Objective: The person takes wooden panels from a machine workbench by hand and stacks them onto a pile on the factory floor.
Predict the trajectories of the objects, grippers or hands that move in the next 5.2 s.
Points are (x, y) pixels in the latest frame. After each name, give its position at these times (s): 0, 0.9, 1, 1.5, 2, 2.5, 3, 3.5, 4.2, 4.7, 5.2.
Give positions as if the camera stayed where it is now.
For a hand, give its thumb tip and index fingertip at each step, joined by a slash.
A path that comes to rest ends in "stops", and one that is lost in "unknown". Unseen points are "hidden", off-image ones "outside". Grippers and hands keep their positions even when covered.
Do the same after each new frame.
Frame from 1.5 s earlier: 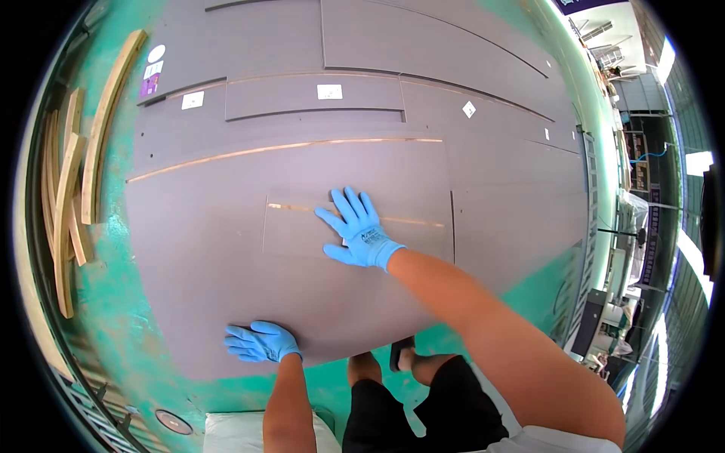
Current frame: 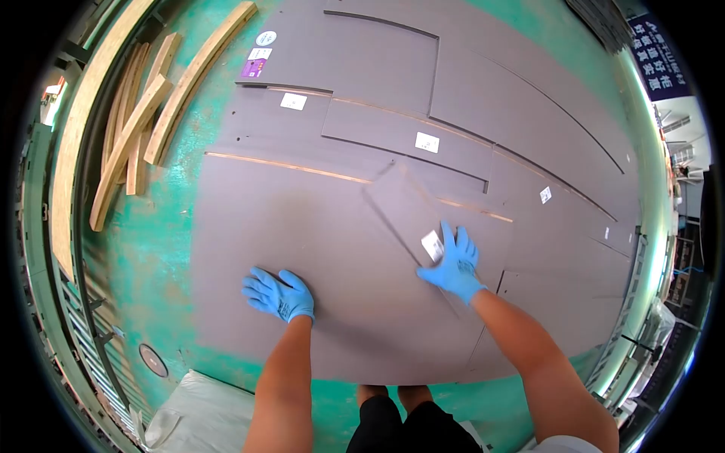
small narrow grey panel with groove and label: (425, 234) (387, 92) (389, 93) (407, 99) (425, 105) stops
wide grey panel with thin groove: (334, 272) (334, 272) (334, 272) (334, 272) (334, 272) (334, 272) (334, 272) (334, 272) (369, 281) (328, 251) (371, 286)
left hand: (282, 273)/(253, 272) (281, 272)/(252, 269) (280, 271)/(252, 269) (281, 272)/(253, 269) (282, 269)/(260, 269) (328, 302)/(305, 287) (502, 270)/(506, 243) (528, 240)/(525, 235) (490, 293)/(500, 274) (297, 355)/(296, 352) (312, 360)/(315, 354)
right hand: (424, 271)/(448, 222) (375, 151)/(392, 120) (376, 151)/(394, 121) unknown

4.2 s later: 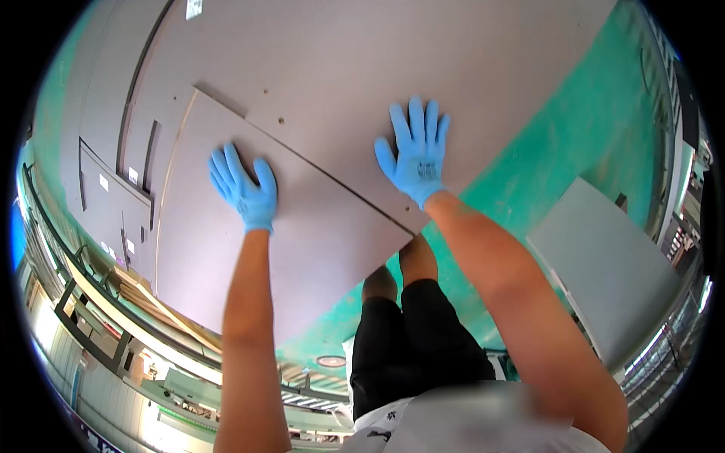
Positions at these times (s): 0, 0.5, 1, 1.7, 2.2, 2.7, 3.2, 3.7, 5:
wide grey panel with thin groove: (261, 226) (263, 210) (264, 223) hidden hidden (241, 257) stops
long grey panel with wide groove: hidden hidden hidden (649, 338) (649, 338) (659, 295) (672, 295) (685, 269) hidden
left hand: (259, 162)/(229, 147) (281, 320)/(293, 311) (293, 313)/(302, 301) (341, 297)/(344, 299) (650, 236)/(642, 236) (699, 265)/(688, 253) (701, 255)/(695, 247) unknown
right hand: (383, 142)/(398, 109) (436, 202)/(461, 189) (411, 207)/(433, 196) (528, 356)/(523, 339) (642, 361)/(645, 353) (635, 327)/(639, 328) (636, 340)/(629, 337) (634, 341)/(626, 336) unknown

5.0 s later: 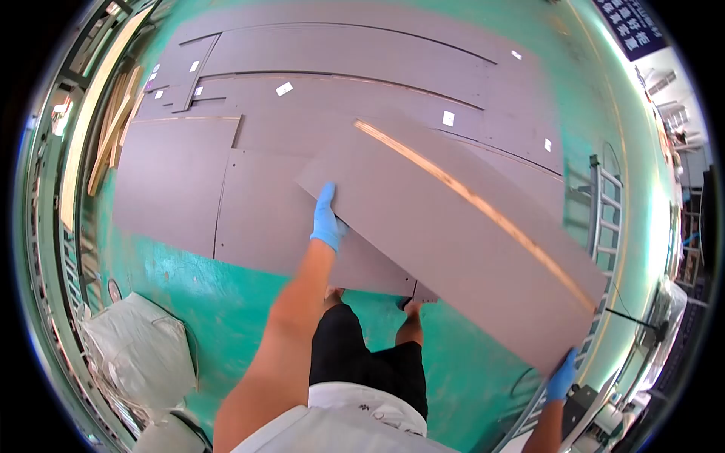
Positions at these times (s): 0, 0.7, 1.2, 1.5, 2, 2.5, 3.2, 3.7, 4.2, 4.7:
long grey panel with wide groove: (453, 232) (411, 141) (387, 133) (374, 131) (370, 138) (361, 140) (357, 136) (408, 131) stops
left hand: (335, 186)/(343, 182) (330, 149)/(324, 157) (323, 134)/(295, 134) (322, 135)/(304, 125) (317, 140)/(300, 130) (318, 140)/(299, 130) (317, 139)/(299, 129) (349, 196)/(334, 180) (408, 325)/(406, 325) (410, 299)/(408, 299)
right hand: (576, 351)/(564, 350) (528, 177)/(527, 175) (500, 155)/(498, 157) (488, 165)/(488, 170) (470, 159)/(489, 160) (462, 158)/(480, 156) (410, 182)/(420, 165) (409, 187)/(419, 173) (469, 254)/(483, 240) (465, 254)/(479, 242)

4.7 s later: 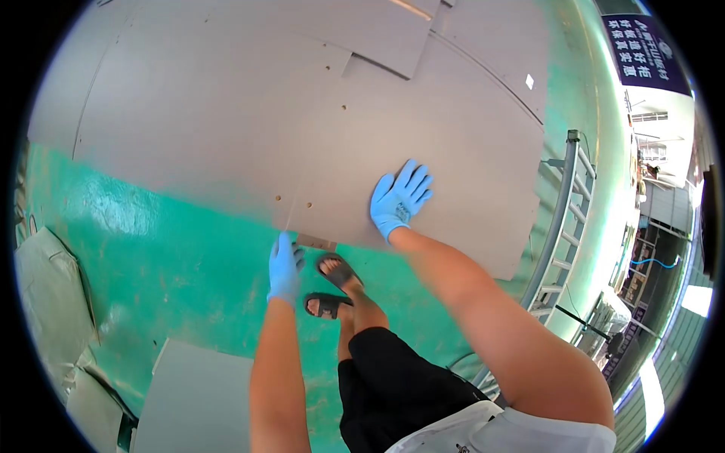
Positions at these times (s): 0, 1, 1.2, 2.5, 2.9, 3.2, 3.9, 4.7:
squarish grey panel with holes and label: hidden (257, 446) (257, 446) (271, 438) (285, 437) outside outside (598, 402)
left hand: (285, 236)/(290, 238) (395, 439)/(397, 432) (396, 439)/(398, 431) (266, 444)/(264, 432) (277, 434)/(275, 425) (304, 450)/(304, 442) outside (567, 394)/(558, 385)
right hand: (389, 177)/(415, 162) (354, 398)/(356, 390) (342, 418)/(342, 406) (284, 415)/(289, 402) (265, 414)/(269, 400) (301, 443)/(305, 432) outside (598, 362)/(588, 358)

